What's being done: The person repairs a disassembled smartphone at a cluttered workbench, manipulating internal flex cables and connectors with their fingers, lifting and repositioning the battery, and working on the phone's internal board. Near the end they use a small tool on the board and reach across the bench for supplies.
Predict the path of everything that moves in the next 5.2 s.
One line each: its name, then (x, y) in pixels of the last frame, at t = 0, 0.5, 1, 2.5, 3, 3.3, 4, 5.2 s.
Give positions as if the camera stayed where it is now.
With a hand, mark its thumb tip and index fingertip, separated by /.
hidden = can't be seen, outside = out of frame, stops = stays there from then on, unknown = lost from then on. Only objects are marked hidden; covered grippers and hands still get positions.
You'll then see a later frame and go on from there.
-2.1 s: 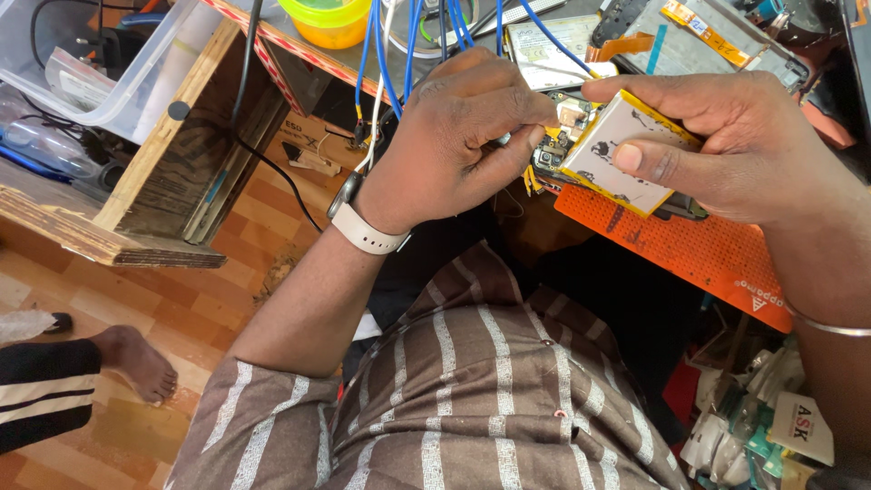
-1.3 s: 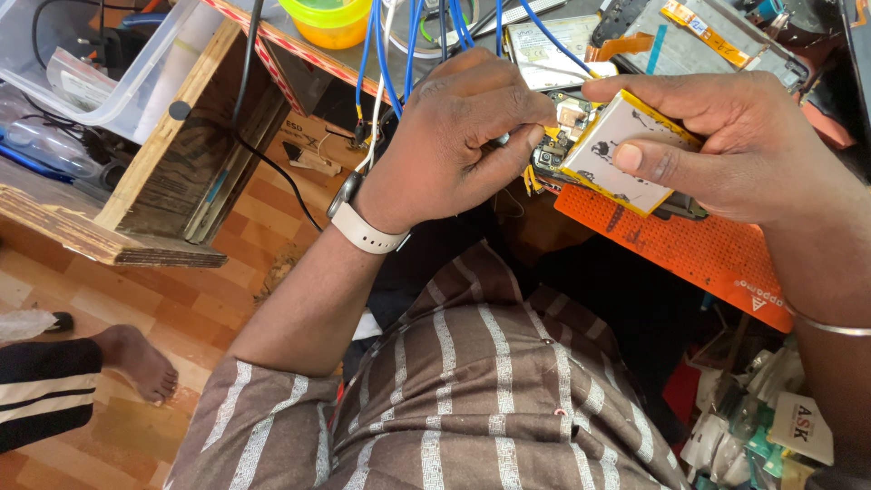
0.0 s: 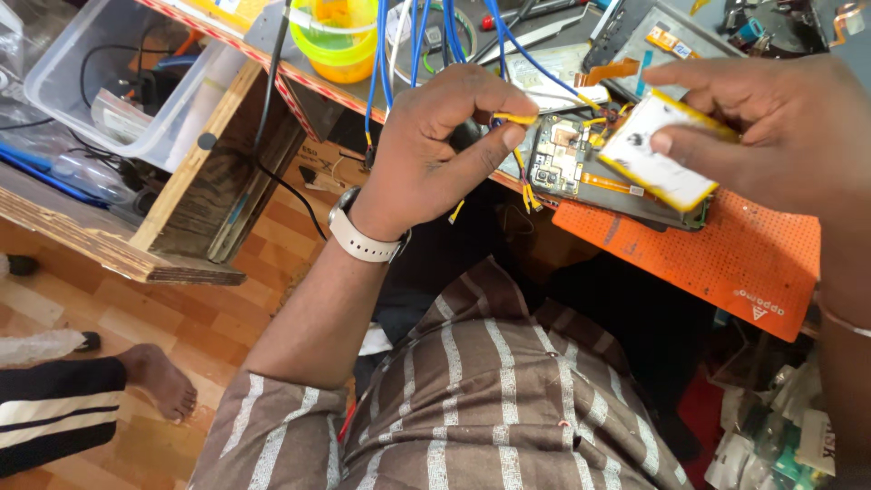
white phone battery with yellow edges: (664, 150) (734, 61) (720, 62) (685, 51) stops
blue power cable bundle with yellow connector ends: (520, 118) (530, 132) (551, 113) (563, 103) (586, 108) (591, 70) (617, 93) (617, 99)
left hand: (516, 136)/(521, 112) (527, 144)/(525, 101) (534, 108)/(545, 84) (552, 62)/(563, 83) (534, 67)/(552, 58) (562, 77)/(572, 58) (585, 111)/(599, 90) (585, 117)/(600, 92)
right hand: (657, 136)/(653, 74) (743, 46)/(743, 57) (687, 72)/(719, 22) (623, 102)/(626, 68) (646, 105)/(648, 90) (626, 116)/(669, 26) (645, 98)/(648, 93) (638, 109)/(645, 99)

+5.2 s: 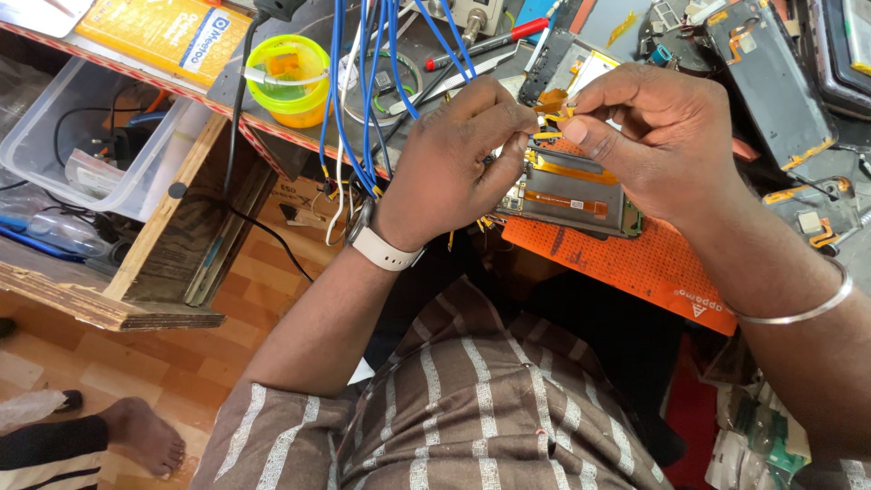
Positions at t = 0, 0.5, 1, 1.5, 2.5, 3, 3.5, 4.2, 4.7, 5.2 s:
blue power cable bundle with yellow connector ends: (550, 125) (545, 137) (529, 153) (536, 145) stops
left hand: (524, 143)/(532, 121) (527, 138)/(534, 117) (514, 177)/(533, 129) (517, 147)/(509, 136) (519, 144)/(510, 137) (524, 141)/(511, 134) (522, 142)/(511, 135) (524, 141)/(510, 135) (527, 140)/(515, 133) (528, 139)/(516, 129)
right hand: (570, 132)/(575, 123) (561, 148)/(570, 130) (562, 174)/(552, 170) (554, 150)/(545, 140) (543, 175)/(537, 165) (549, 179)/(535, 170) (552, 182)/(529, 174) (563, 172)/(543, 161) (554, 180)/(536, 166) (549, 178)/(528, 171)

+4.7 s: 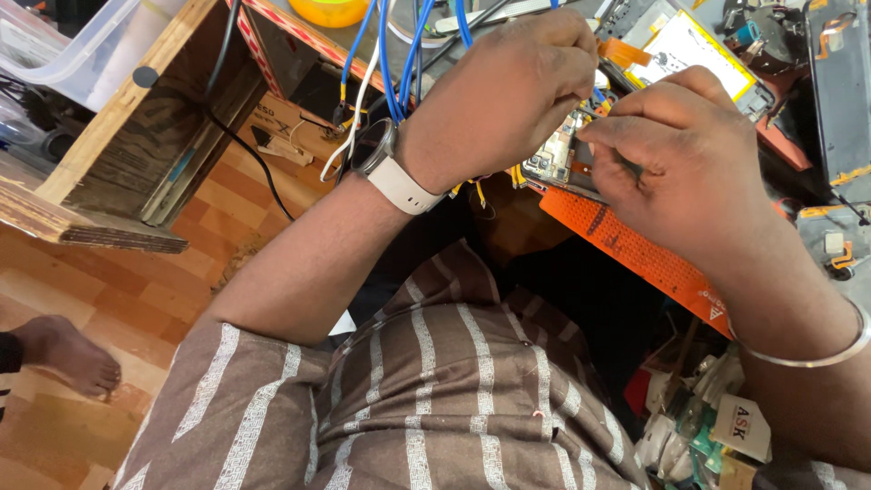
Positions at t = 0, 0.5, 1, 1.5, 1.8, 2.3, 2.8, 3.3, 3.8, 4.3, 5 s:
blue power cable bundle with yellow connector ends: (593, 106) (590, 105) (583, 94) (583, 67) (581, 70) (586, 86) (571, 95) (573, 90) (567, 90) (564, 92) (616, 81)
left hand: (586, 101)/(575, 89) (587, 99)/(578, 86) (575, 93)/(577, 82) (574, 84)/(574, 71) (571, 85)/(571, 73) (568, 96)/(567, 82) (515, 76)/(561, 46) (489, 175)/(506, 141) (475, 163)/(501, 101) (462, 182)/(429, 176) (603, 96)/(568, 125)
right hand: (602, 153)/(590, 133) (600, 150)/(581, 137) (596, 156)/(591, 153) (591, 135)/(582, 123) (586, 136)/(581, 126) (599, 157)/(599, 150) (599, 146)/(583, 130) (599, 141)/(583, 124) (599, 146)/(583, 131) (592, 149)/(583, 128) (589, 191)/(647, 104)

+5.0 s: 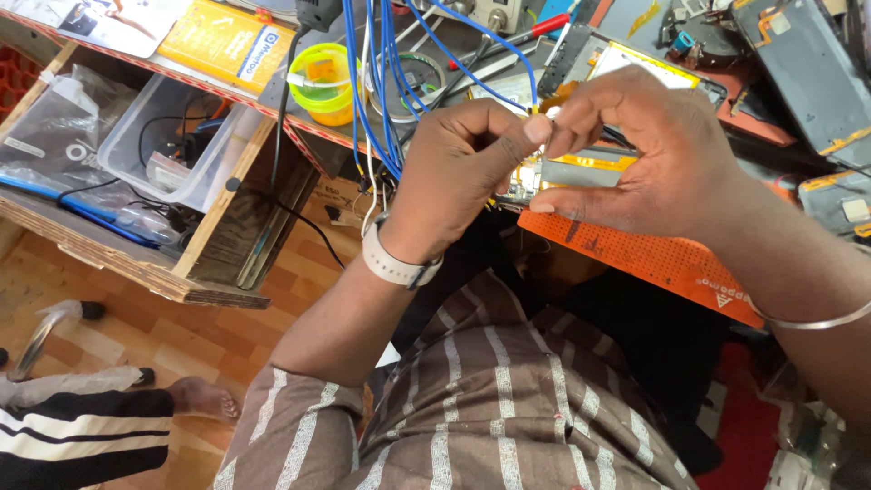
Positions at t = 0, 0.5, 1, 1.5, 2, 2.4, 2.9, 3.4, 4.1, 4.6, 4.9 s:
blue power cable bundle with yellow connector ends: (544, 114) (548, 118) (549, 121) (553, 118) (552, 117) (539, 121) (543, 123) (545, 128) (543, 121) (543, 128) (440, 213)
left hand: (539, 127)/(529, 155) (546, 121)/(519, 160) (546, 116)/(531, 150) (543, 121)/(542, 160) (533, 122)/(543, 158) (520, 152)/(539, 141) (543, 142)/(519, 149) (543, 147)/(533, 135) (426, 177)/(427, 152) (402, 195)/(411, 181) (409, 198)/(420, 193)
right hand: (543, 204)/(564, 127) (553, 153)/(559, 136) (553, 156)/(560, 150) (561, 142)/(563, 124) (564, 145)/(568, 126) (562, 146)/(556, 108) (562, 155)/(553, 130) (562, 133)/(570, 119) (582, 111)/(588, 112) (597, 129)/(583, 115) (585, 127)/(564, 115)

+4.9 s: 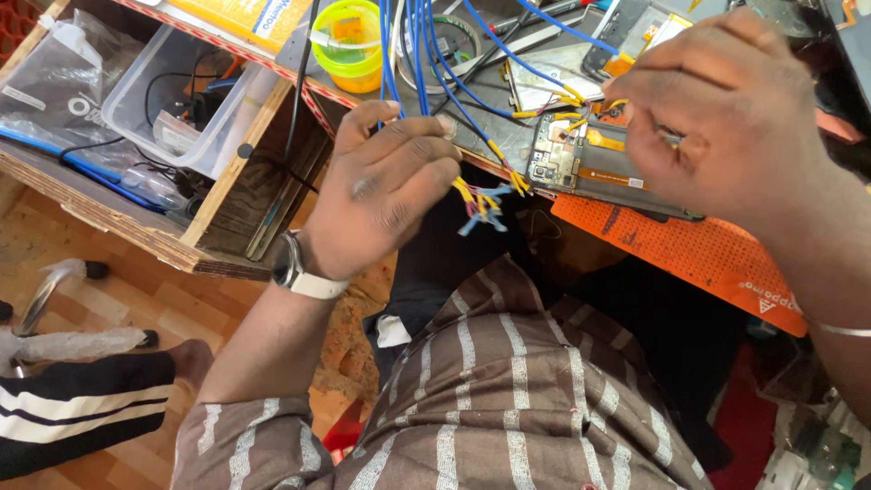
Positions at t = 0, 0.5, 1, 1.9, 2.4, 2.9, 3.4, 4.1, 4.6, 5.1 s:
blue power cable bundle with yellow connector ends: (470, 193) (540, 181) (542, 184) (554, 178) (597, 138) (632, 137) (626, 126) (590, 108) (595, 109) (598, 105)
left hand: (437, 175)/(451, 171) (504, 174)/(520, 169) (506, 180)/(515, 177) (528, 171)/(533, 168) (587, 145)/(590, 135) (608, 141)/(619, 120) (614, 133)/(615, 115) (569, 123)/(573, 86) (584, 107)/(574, 87) (587, 102)/(582, 81)
right hand: (635, 109)/(616, 94) (595, 174)/(597, 134) (597, 174)/(597, 133) (603, 187)/(596, 153) (623, 154)/(627, 136) (672, 117)/(659, 101) (643, 144)/(642, 116) (610, 147)/(596, 139) (623, 143)/(601, 141) (622, 150)/(595, 143)

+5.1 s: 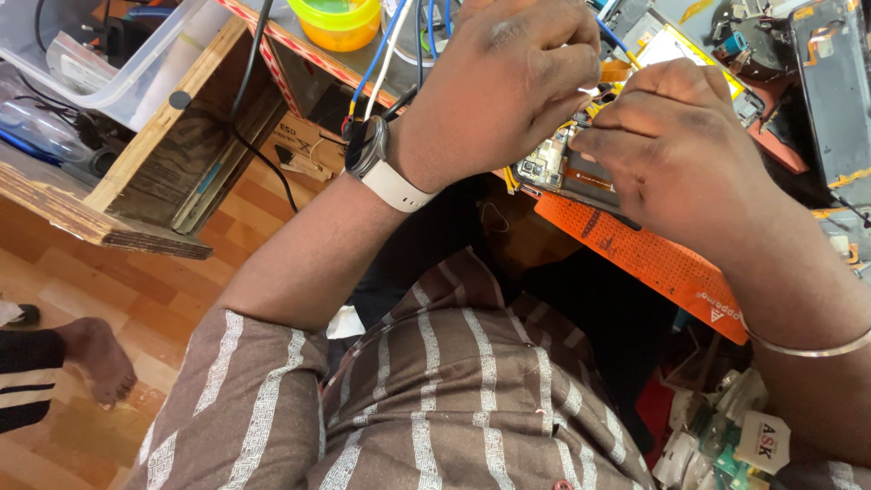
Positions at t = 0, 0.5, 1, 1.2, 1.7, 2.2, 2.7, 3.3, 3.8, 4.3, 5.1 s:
blue power cable bundle with yellow connector ends: (591, 106) (553, 92) (559, 89) (562, 92) (563, 100) (566, 101) (564, 102) (566, 103) (567, 105) (559, 90) (560, 75)
left hand: (583, 102)/(582, 79) (540, 130)/(526, 104) (511, 149)/(492, 137) (507, 146)/(488, 127) (532, 176)/(511, 150) (555, 172)/(540, 133) (551, 203)/(552, 120) (556, 199)/(551, 120) (555, 199)/(550, 121) (551, 189)/(549, 110) (556, 165)/(560, 113)
right hand: (603, 155)/(581, 145) (597, 163)/(567, 135) (593, 149)/(571, 119) (594, 154)/(573, 138) (592, 146)/(582, 128) (598, 137)/(595, 119) (596, 135)/(584, 124) (599, 136)/(583, 125) (603, 149)/(578, 133) (569, 248)/(579, 129) (571, 164)/(568, 104)

